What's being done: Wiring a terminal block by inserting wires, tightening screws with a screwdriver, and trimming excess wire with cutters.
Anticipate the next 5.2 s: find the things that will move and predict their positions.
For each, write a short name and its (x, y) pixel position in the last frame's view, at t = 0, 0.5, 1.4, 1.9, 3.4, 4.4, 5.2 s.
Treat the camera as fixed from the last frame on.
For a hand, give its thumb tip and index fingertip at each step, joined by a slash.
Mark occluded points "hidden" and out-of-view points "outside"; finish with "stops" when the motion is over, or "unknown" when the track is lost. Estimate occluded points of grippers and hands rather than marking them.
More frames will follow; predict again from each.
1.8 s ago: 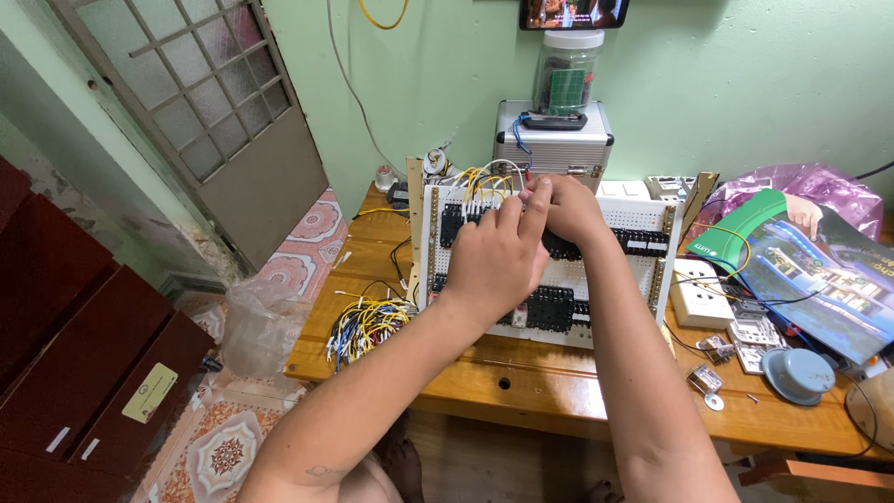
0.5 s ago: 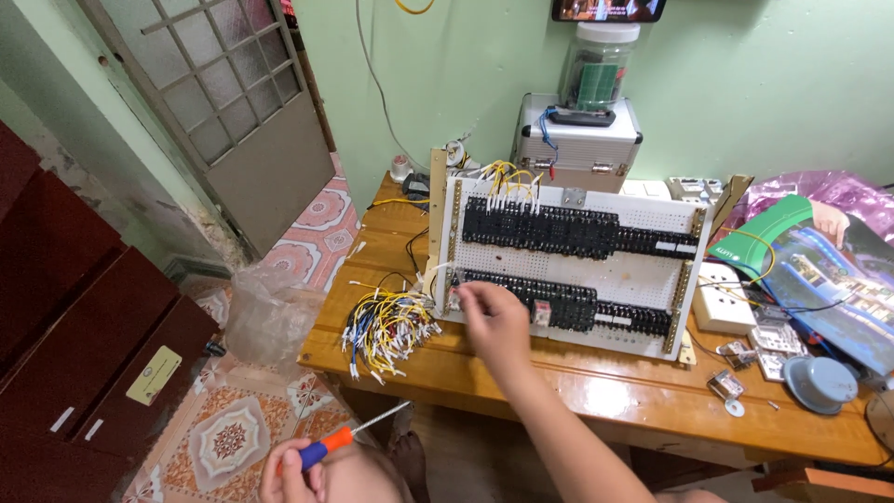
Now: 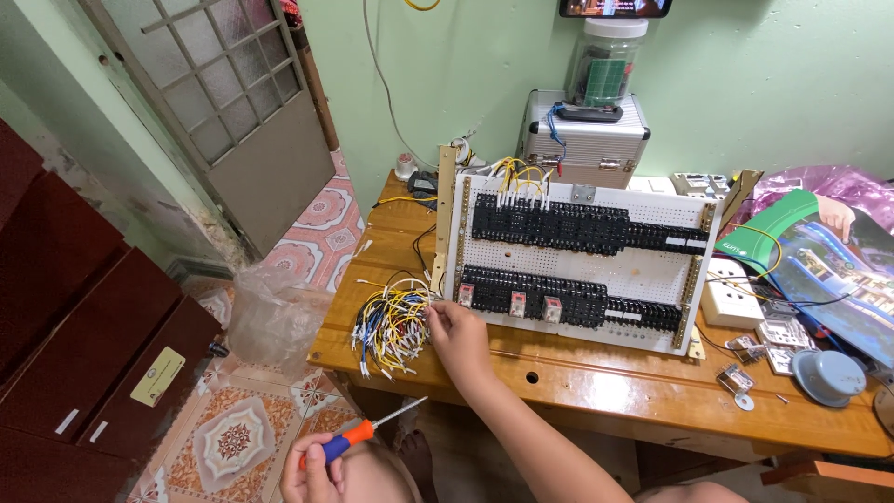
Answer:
orange and blue screwdriver: (358, 433) (362, 434) (380, 388) (504, 235) (527, 235) (539, 230) (550, 231)
left hand: (316, 444)/(333, 440) (320, 444)/(338, 441) (337, 408)/(329, 382) (498, 251)/(486, 236) (523, 266)/(530, 263) (548, 253)/(553, 247) (556, 251)/(571, 226)
right hand: (428, 313)/(426, 311) (422, 313)/(420, 309) (543, 197)/(547, 176) (548, 193)/(550, 172) (534, 203)/(531, 195) stops

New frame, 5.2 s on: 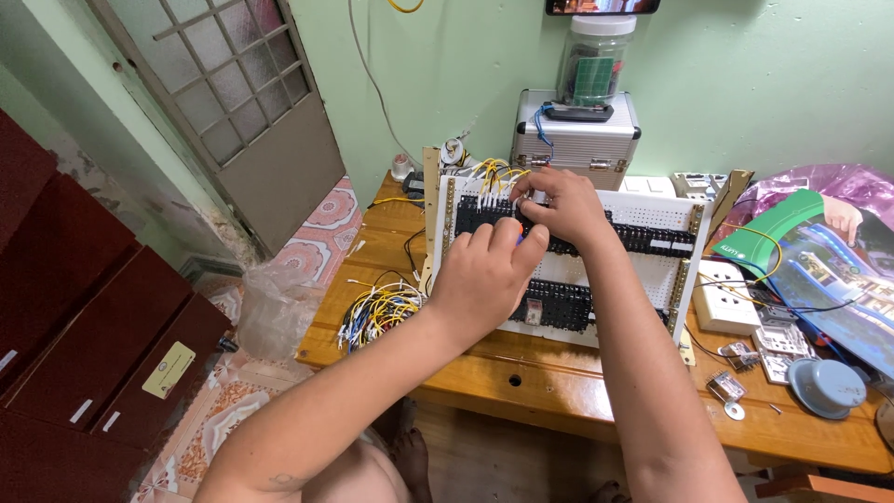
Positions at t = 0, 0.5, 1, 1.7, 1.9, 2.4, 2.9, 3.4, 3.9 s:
orange and blue screwdriver: (521, 233) (507, 225) (506, 228) (455, 238) (452, 241) (459, 227) (465, 227) (471, 226) hidden
left hand: (527, 254)/(540, 229) (516, 249)/(530, 212) (519, 251)/(524, 219) (455, 263)/(453, 247) (451, 264)/(451, 249) (459, 250)/(464, 236) (484, 229)/(470, 218) (477, 241)/(462, 198) (474, 242)/(473, 193)
right hand: (518, 206)/(516, 198) (516, 206)/(515, 197) (523, 198)/(518, 188) (533, 182)/(534, 173) (525, 192)/(525, 181) (514, 199)/(516, 186) (516, 196)/(515, 179) (516, 178)/(514, 169) (515, 175)/(516, 170)

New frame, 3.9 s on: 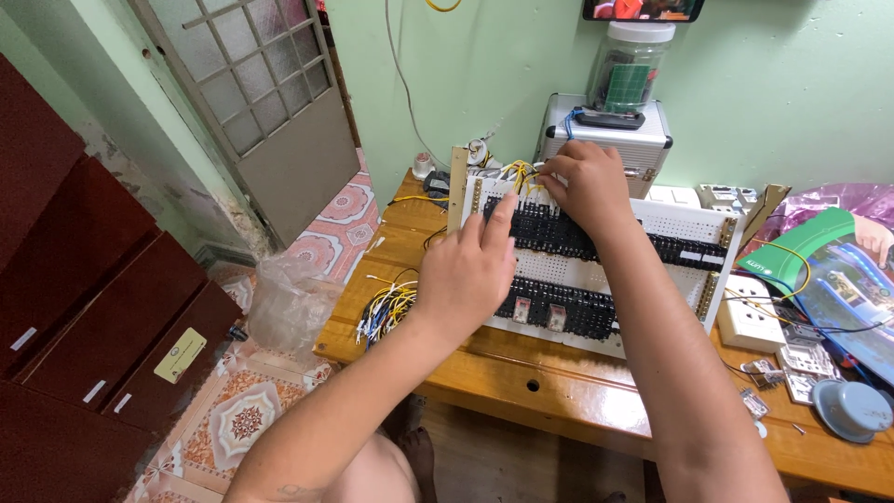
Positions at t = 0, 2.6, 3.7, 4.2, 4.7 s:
right hand: (544, 178)/(545, 173) (423, 293)/(410, 281) (538, 187)/(539, 185) stops

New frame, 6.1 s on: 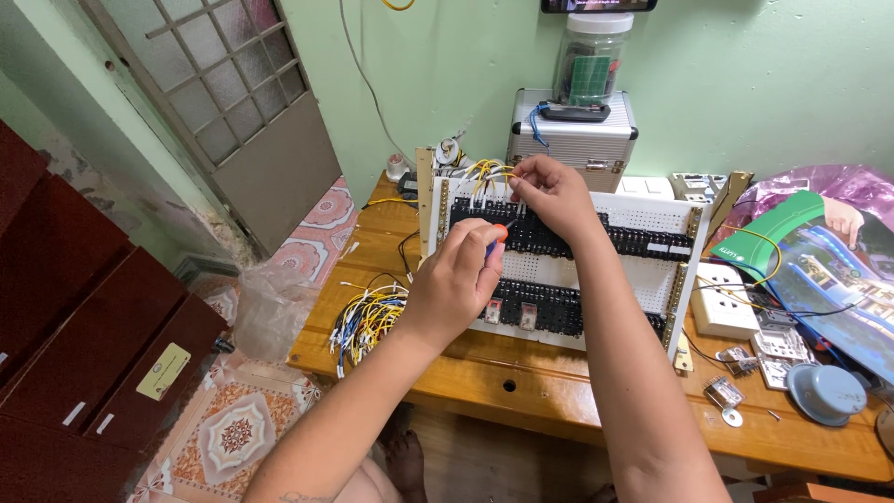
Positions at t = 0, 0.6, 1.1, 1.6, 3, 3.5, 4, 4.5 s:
orange and blue screwdriver: (499, 233) (510, 232) (507, 226) (511, 229) hidden hidden (313, 432) (466, 249)
left hand: (498, 249)/(503, 234) (510, 261)/(530, 241) (524, 258)/(530, 210) (524, 249)/(525, 219) unknown
right hand: (512, 182)/(510, 176) (512, 188)/(509, 177) (516, 189)/(507, 175) (517, 188)/(509, 175) (399, 288)/(378, 291) (384, 323)/(377, 316) (527, 186)/(540, 173) (525, 196)/(532, 196)

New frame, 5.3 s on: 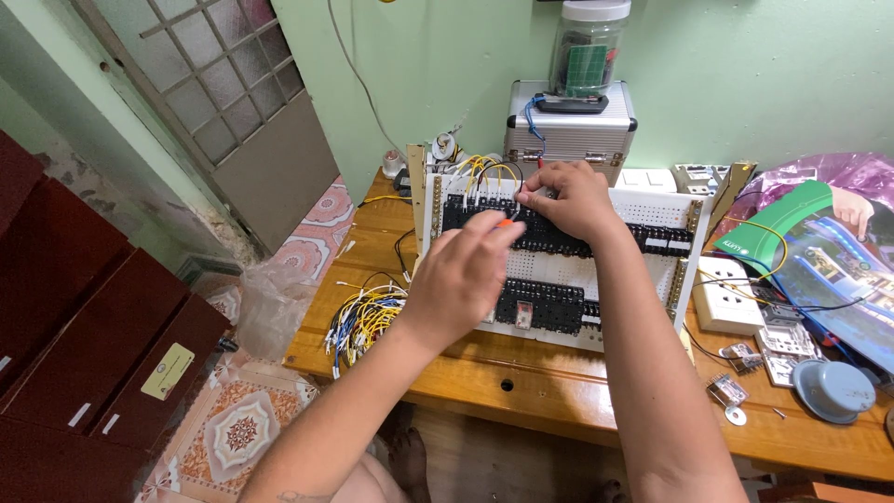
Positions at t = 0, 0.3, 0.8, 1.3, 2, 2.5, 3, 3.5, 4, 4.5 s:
orange and blue screwdriver: (504, 225) (515, 237) (534, 257) (528, 238) (508, 231) (374, 372) (298, 407) (434, 243) hidden hidden
short black jumper wire: (500, 165) (503, 165) (501, 165) (500, 165) (512, 162) (521, 164) (512, 167) (504, 170) (497, 171) (504, 167)
left hand: (505, 255)/(524, 231) (536, 246)/(552, 210) (531, 256)/(585, 229) (526, 247)/(553, 207) (539, 251)/(528, 230) (345, 386)/(345, 367) (273, 443)/(272, 424) (427, 265)/(422, 247) (471, 234)/(486, 202) (482, 228)/(479, 193)
right hand: (519, 195)/(523, 193) (520, 198)/(526, 195) (517, 197)/(523, 194) (522, 197)/(527, 194) (527, 188)/(529, 186) (534, 197)/(532, 197) (530, 196)/(525, 204) (481, 196)/(484, 185) stops

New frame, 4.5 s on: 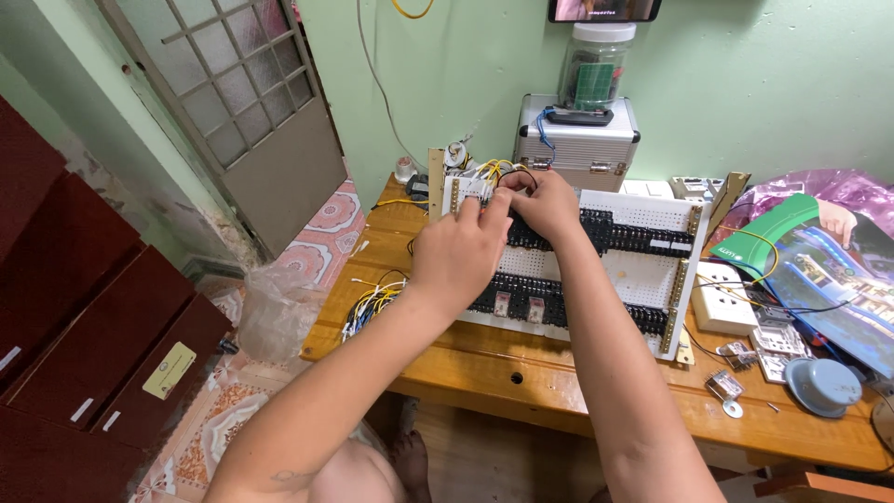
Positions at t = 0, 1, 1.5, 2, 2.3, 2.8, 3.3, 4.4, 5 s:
orange and blue screwdriver: hidden (338, 419) (331, 476) (338, 468) (341, 469) (355, 396) (506, 217) (528, 214) (528, 219)
short black jumper wire: (518, 170) (445, 271) (410, 319) (414, 302) hidden hidden hidden hidden hidden
left hand: (502, 223)/(500, 190) (300, 442)/(309, 431) (299, 498)/(309, 489) (310, 496)/(315, 487) (311, 491)/(305, 476) (325, 417)/(325, 397) (507, 231)/(497, 209) (557, 223)/(535, 213) (541, 241)/(546, 204)
right hand: (500, 195)/(501, 189) (464, 248)/(459, 246) (396, 296)/(386, 302) (402, 310)/(414, 302) (408, 301)/(418, 273) (544, 168)/(544, 172) (530, 194)/(536, 193) (527, 194)/(531, 194) (531, 187)/(534, 186)

